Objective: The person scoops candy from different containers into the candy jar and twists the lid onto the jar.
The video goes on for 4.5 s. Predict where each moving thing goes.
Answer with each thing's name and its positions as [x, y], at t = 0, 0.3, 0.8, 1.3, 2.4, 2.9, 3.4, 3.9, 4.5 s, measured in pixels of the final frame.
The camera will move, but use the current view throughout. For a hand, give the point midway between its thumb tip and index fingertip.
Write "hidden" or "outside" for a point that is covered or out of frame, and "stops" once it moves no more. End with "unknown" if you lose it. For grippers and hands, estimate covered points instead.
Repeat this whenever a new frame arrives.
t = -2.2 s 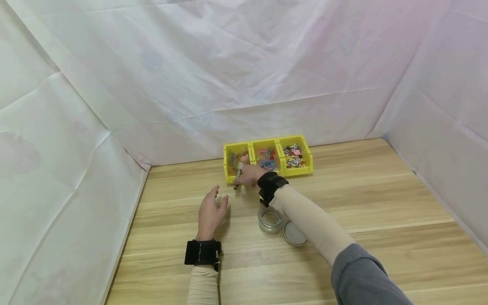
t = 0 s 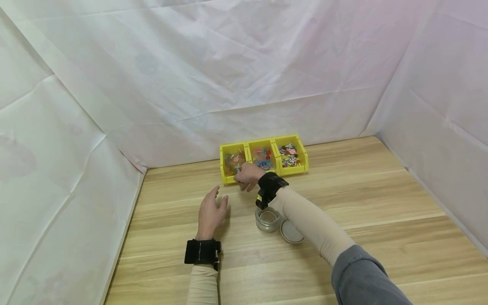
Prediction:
right hand: [237, 180] [237, 179] [238, 174] [238, 179] [240, 177] [243, 173] [244, 175] [245, 174] [248, 174]

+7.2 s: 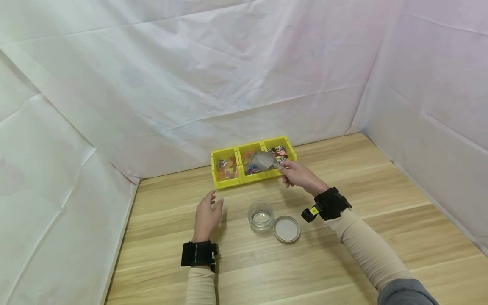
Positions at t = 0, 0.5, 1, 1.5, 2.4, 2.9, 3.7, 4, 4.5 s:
metal candy scoop: [269, 162] [279, 159] [287, 158] [291, 159] [293, 163] [293, 161] [293, 161] [291, 161] [288, 162]
left hand: [218, 195] [217, 191] [213, 187] [215, 183] [215, 180] stops
right hand: [278, 170] [287, 167] [294, 165] [298, 166] [300, 169] [299, 168] [298, 169] [296, 168] [293, 168]

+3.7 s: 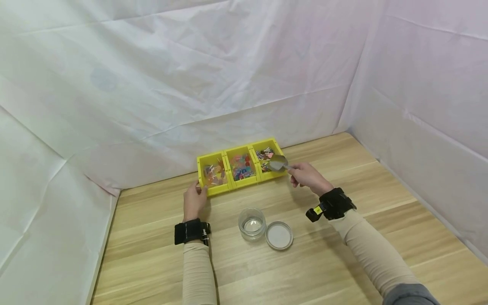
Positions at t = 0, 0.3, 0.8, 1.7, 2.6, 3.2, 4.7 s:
metal candy scoop: [283, 164] [281, 164] [278, 165] [275, 164] [273, 164] stops
right hand: [289, 172] [287, 171] [283, 171] [281, 170] [276, 166] [273, 169] [272, 166]

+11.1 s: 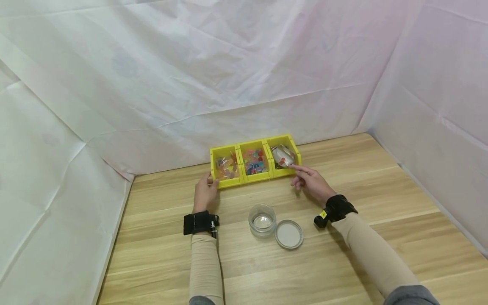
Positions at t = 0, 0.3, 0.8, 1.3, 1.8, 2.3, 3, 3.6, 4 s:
metal candy scoop: hidden [287, 160] [290, 164] [295, 171] [293, 174] [291, 174] [280, 179] stops

